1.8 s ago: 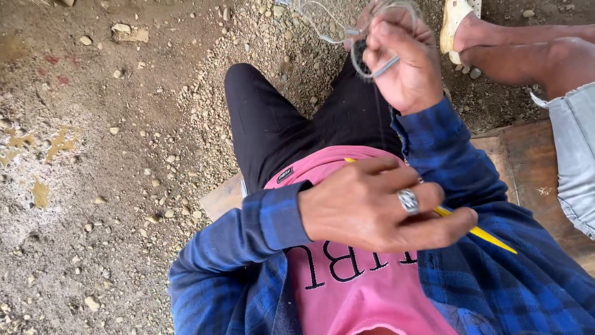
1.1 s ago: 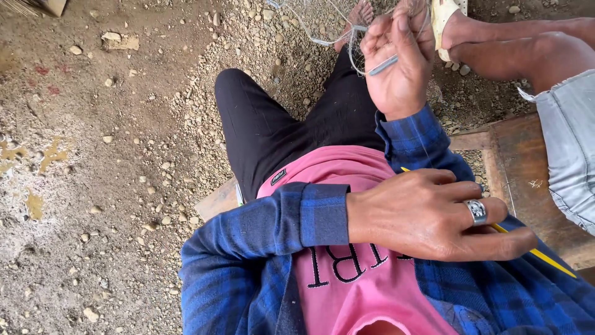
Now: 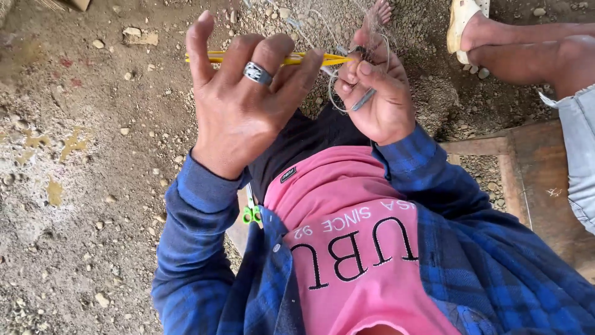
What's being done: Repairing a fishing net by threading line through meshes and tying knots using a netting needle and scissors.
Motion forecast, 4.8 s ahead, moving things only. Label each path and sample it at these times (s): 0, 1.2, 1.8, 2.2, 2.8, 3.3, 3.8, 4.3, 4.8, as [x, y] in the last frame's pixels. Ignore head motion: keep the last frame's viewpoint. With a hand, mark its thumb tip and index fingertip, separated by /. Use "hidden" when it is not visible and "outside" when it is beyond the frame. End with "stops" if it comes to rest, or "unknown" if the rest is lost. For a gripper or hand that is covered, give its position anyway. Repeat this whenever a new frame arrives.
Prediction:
yellow netting needle: [271, 59] [321, 57] [338, 186] [364, 195] [382, 191] [391, 180] [344, 99] [308, 26] [378, 100]
fishing net with rope and sinkers: [346, 48] [341, 31] [318, 49] [313, 62] [319, 62] [336, 47] [359, 37] [366, 38] [351, 40]
left hand: [297, 54]/[317, 51] [349, 63]/[354, 52] [339, 182]/[351, 183] [375, 190]/[387, 194] [396, 185]/[410, 189] [406, 181]/[420, 174] [374, 105]/[360, 91] [337, 36]/[351, 33] [401, 117]/[407, 115]
right hand: [359, 70]/[359, 36] [339, 68]/[336, 8] [325, 82]/[316, 34] [316, 95]/[310, 49] [325, 78]/[319, 34] [351, 38]/[350, 32] [387, 16]/[383, 24] [380, 34]/[380, 31] [370, 50]/[370, 47]

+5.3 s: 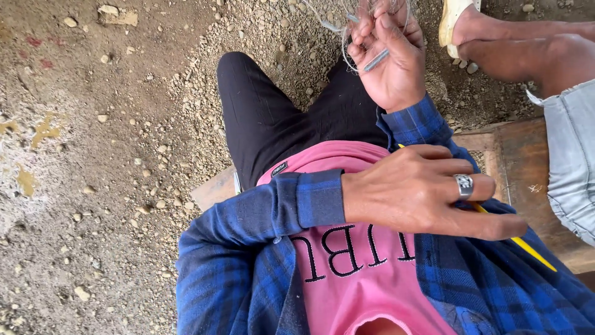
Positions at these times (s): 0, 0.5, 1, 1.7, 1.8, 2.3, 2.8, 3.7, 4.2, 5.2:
yellow netting needle: [478, 207] [525, 217] [541, 189] [330, 63] [410, 131] [500, 195] [516, 173] [288, 64] [296, 61] [463, 229]
fishing net with rope and sinkers: [353, 23] [351, 27] [360, 22] [345, 33] [344, 33] [345, 27] [345, 22] [328, 34] [321, 36] [317, 33]
left hand: [479, 182]/[524, 223] [513, 181]/[588, 240] [549, 178]/outside [316, 70]/[335, 48] [373, 132]/[389, 121] [503, 177]/[561, 215] [526, 158]/[576, 184] [287, 65]/[309, 46] [290, 66]/[308, 48] [445, 227]/[476, 206]
right hand: [379, 21]/[378, 18] [377, 49]/[389, 23] [397, 33]/[408, 9] [375, 41]/[356, 7] [365, 36]/outside [358, 38]/outside [360, 26]/outside [348, 46]/[337, 7] [339, 50]/[325, 9] [326, 55]/outside

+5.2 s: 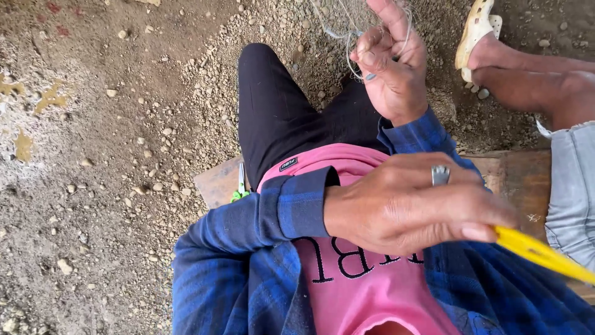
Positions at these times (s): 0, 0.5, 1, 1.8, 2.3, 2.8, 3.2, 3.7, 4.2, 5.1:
yellow netting needle: [497, 236] [321, 14] [470, 113] [575, 182] [564, 175] [566, 178] [574, 184] [576, 193] [575, 189] [576, 210]
fishing net with rope and sinkers: [357, 33] [365, 35] [373, 32] [385, 29] [386, 31] [404, 25] [405, 23] [395, 29] [401, 19] [400, 30]
left hand: [479, 232]/[513, 216] outside/[330, 8] unknown
right hand: [363, 55]/outside [352, 35]/outside [359, 34]/[365, 4] [427, 26]/[433, 20] [424, 13]/[413, 12] [447, 9]/[445, 9] [452, 10]/[443, 19] [441, 20]/[434, 26] [448, 9]/[446, 19] [418, 59]/[428, 48]

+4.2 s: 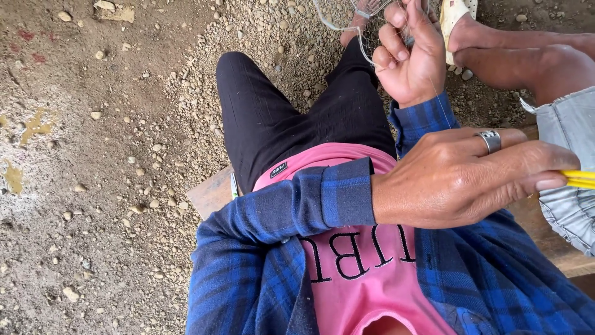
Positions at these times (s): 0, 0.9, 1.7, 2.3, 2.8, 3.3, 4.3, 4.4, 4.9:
yellow netting needle: [549, 177] [553, 197] [320, 22] [365, 38] [421, 149] [358, 67] outside outside outside
fishing net with rope and sinkers: [366, 19] [364, 32] [372, 36] [353, 28] [361, 20] [365, 19] [355, 16] [355, 15] [350, 12]
left hand: [537, 184]/[570, 162] [546, 203]/[575, 174] [329, 22]/[359, 18] [376, 44]/[403, 27] [446, 164]/[444, 166] [362, 67]/[350, 26] unknown
right hand: [410, 4]/[411, 14] [386, 59]/[394, 47] [404, 30]/[398, 33] [374, 42]/[375, 49] [382, 23]/[380, 27] [391, 20]/[388, 22] [371, 25]/[368, 27] [369, 26]/[367, 29] [356, 41]/[355, 42]

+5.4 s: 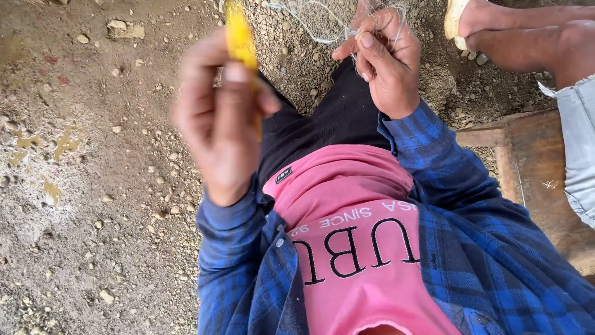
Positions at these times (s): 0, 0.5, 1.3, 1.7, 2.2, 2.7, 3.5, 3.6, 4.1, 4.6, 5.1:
yellow netting needle: [244, 65] [311, 75] [340, 49] [480, 140] [494, 156] [494, 177] [284, 90] [284, 88] [290, 68] [331, 35] [359, 29]
fishing net with rope and sinkers: [344, 26] [337, 31] [320, 27] [340, 25] [336, 39] [332, 52] [324, 45] [324, 43] [324, 38] [329, 21] outside
left hand: [243, 75]/[246, 58] [310, 76]/[315, 60] [364, 56]/[361, 34] [509, 146]/[528, 156] [510, 156]/[542, 175] [514, 181]/[540, 193] [284, 87]/[304, 66] [281, 85]/[305, 63] [286, 72]/[306, 54] [337, 47]/[354, 28] [385, 26]/[383, 6]
right hand: [365, 35]/[362, 39] [357, 45]/[359, 48] [357, 59]/[347, 53] [357, 27]/[359, 30] [355, 46]/[345, 46] [355, 65]/[348, 72] [345, 54]/[345, 51] [344, 55]/[347, 52] [339, 53]/[338, 47] [349, 35]/[367, 43] [333, 52]/[361, 65]

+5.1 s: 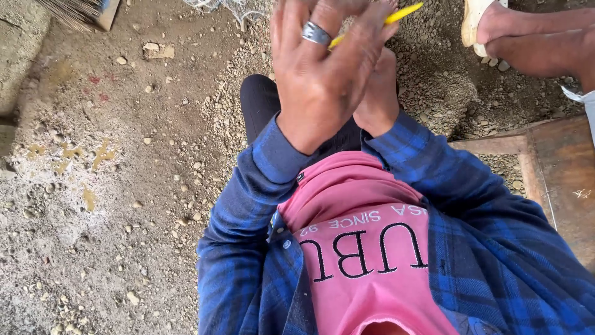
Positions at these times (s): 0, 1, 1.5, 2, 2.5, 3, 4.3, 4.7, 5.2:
yellow netting needle: [349, 36] [310, 100] [371, 206] [407, 219] [295, 36] [282, 43] [395, 200] [328, 173] [346, 90]
fishing net with rope and sinkers: [265, 11] [334, 52] [334, 54] [336, 52] [343, 57] [339, 57] [337, 58] [331, 55] [325, 49]
left hand: [372, 32]/[369, 14] [359, 104]/[363, 108] [383, 219]/[409, 215] [422, 237]/[448, 226] [324, 47]/[335, 44] [315, 43]/[324, 49] [407, 207]/[423, 199] [344, 176]/[353, 160] [348, 101]/[345, 84]
right hand: [336, 59]/[362, 70] [339, 65]/[341, 69] [339, 75]/[339, 74] [349, 73]/[345, 73] [371, 51]/[367, 59] [363, 51]/[350, 59] [344, 73]/[345, 74] [366, 46]/[358, 47] [350, 60]/[346, 66]

